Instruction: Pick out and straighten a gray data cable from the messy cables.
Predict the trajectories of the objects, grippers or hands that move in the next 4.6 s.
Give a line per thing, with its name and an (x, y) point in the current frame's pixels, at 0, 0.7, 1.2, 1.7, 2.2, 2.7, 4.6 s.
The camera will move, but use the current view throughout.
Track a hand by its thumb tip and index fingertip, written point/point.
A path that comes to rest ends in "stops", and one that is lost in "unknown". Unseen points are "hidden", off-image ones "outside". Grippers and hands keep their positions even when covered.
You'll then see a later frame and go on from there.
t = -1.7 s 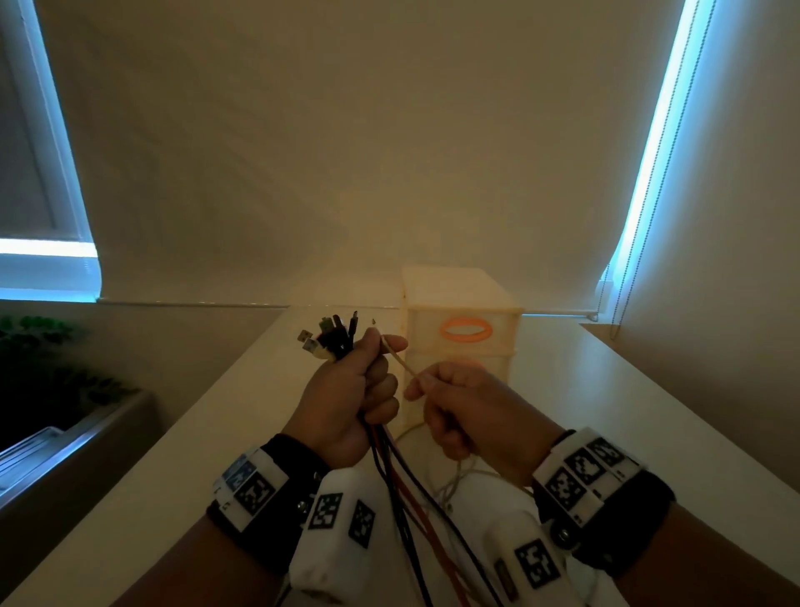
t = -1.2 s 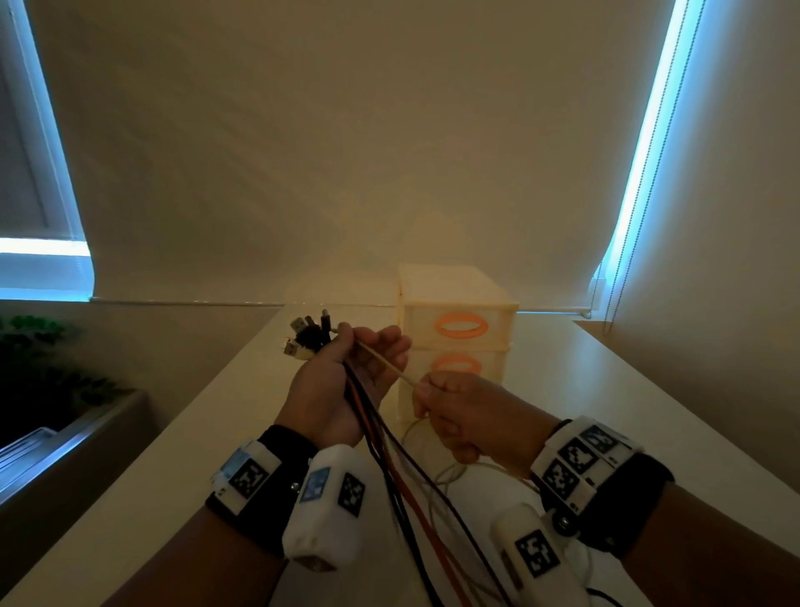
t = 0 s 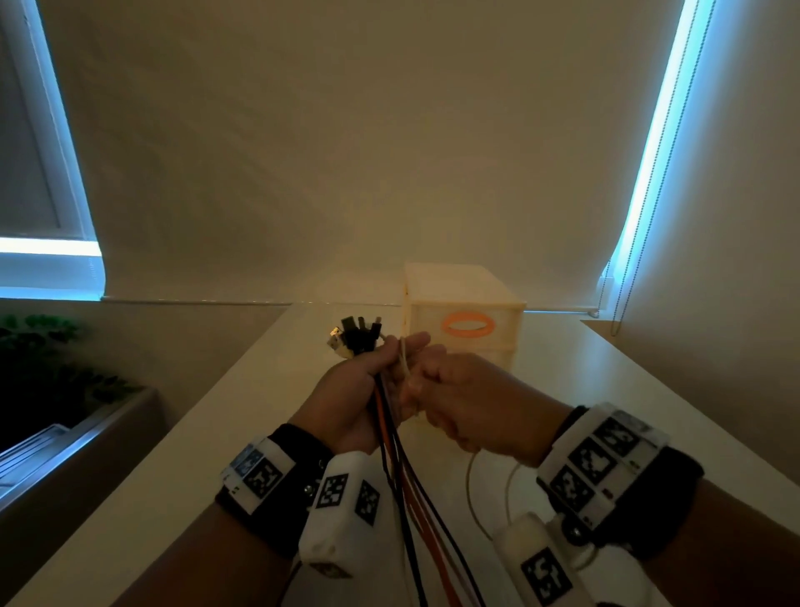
bundle of black, red and pale data cables: (391, 451) (367, 449) (393, 457) (363, 433) (377, 479) (388, 444) hidden
gray data cable: (408, 373) (440, 400) (416, 373) (440, 397) (451, 360) (402, 382) hidden
left hand: (394, 341)/(432, 346) (387, 331)/(429, 339) (396, 345)/(427, 351) (349, 306)/(387, 298) (432, 382)/(472, 410) (374, 328)/(414, 326) unknown
right hand: (412, 377)/(410, 404) (462, 391)/(471, 421) (423, 371)/(417, 398) (480, 418)/(481, 437) (481, 324)/(475, 345) (421, 409)/(415, 435) unknown

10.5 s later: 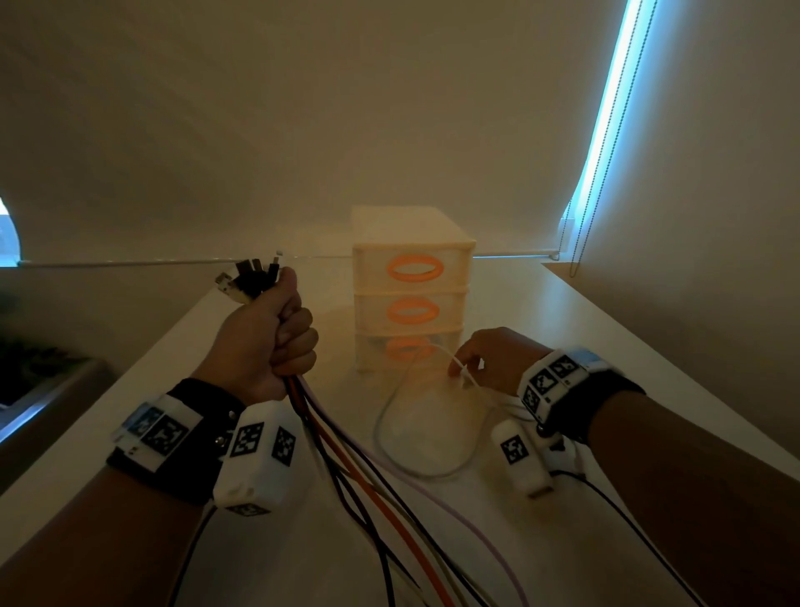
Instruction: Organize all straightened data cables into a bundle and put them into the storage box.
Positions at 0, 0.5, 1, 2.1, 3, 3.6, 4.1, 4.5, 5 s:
bundle of black, red and pale data cables: (328, 444) (327, 434) (331, 413) (331, 397) (310, 399) (336, 406) (318, 392) (328, 411) (340, 400)
thin whitish data cable: (481, 413) (471, 449) (436, 431) (393, 371) (449, 373) (411, 401) (404, 370) (446, 363) (354, 339)
left hand: (289, 270)/(281, 316) (299, 275)/(291, 321) (326, 280)/(358, 310) (306, 278)/(324, 305) (291, 263)/(304, 287) (354, 294)/(380, 316) (279, 261)/(288, 291) (347, 290)/(345, 328) (318, 271)/(328, 305)
right hand: (469, 374)/(451, 375) (522, 253)/(526, 259) (412, 309)/(414, 297) (418, 382)/(429, 414) (440, 357)/(456, 386) (342, 302)/(345, 326) (420, 384)/(436, 415) (438, 320)/(447, 349) (347, 355)/(353, 377)

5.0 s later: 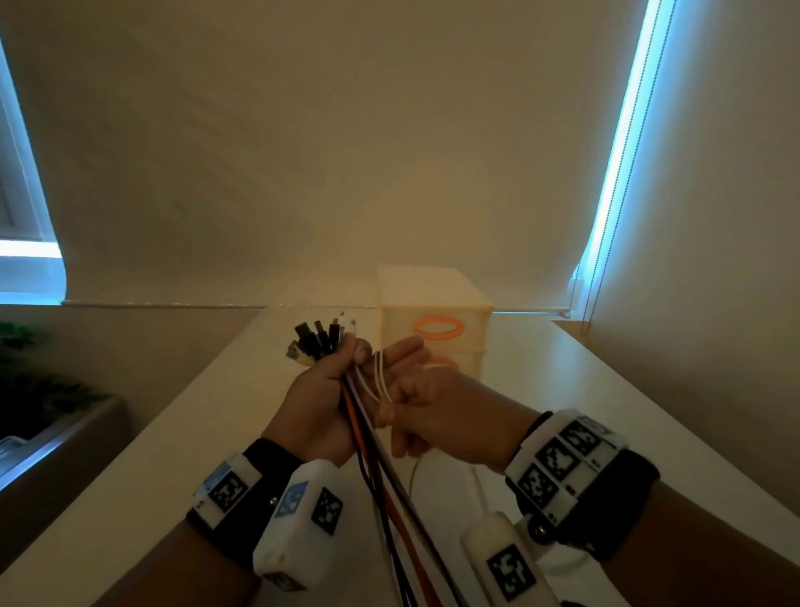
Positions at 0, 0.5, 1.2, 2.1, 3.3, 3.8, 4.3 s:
bundle of black, red and pale data cables: (370, 453) (342, 452) (367, 458) (382, 476) (360, 453) hidden hidden
thin whitish data cable: (385, 394) (479, 435) (412, 369) (416, 431) (470, 405) hidden hidden
left hand: (355, 330)/(364, 362) (345, 329)/(348, 354) (348, 330)/(360, 357) (397, 371)/(403, 397) (336, 347)/(346, 363) unknown
right hand: (379, 410)/(384, 431) (450, 438)/(479, 443) (408, 348)/(416, 380) (425, 405)/(428, 413) (496, 407)/(493, 424) unknown

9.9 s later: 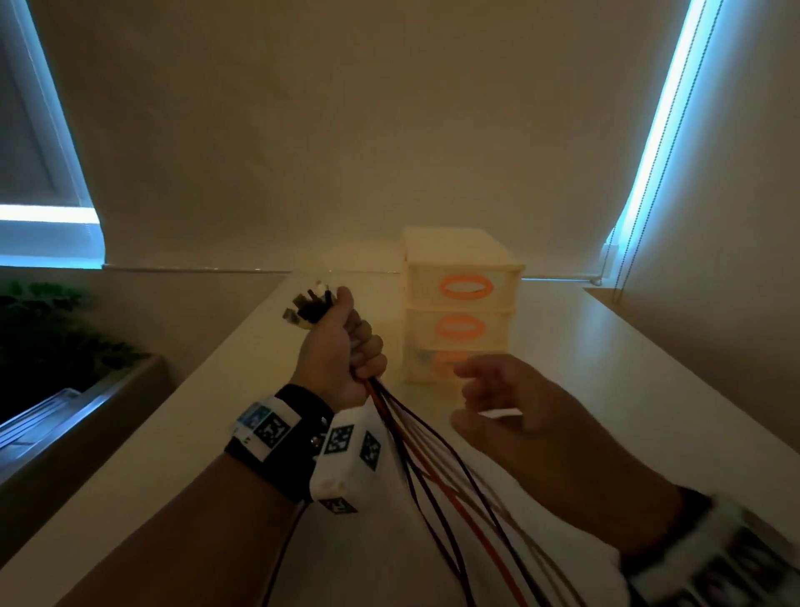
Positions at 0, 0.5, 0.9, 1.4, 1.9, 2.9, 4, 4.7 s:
bundle of black, red and pale data cables: hidden (414, 373) (422, 370) (458, 347) (428, 395) (436, 295) (396, 338) (389, 350)

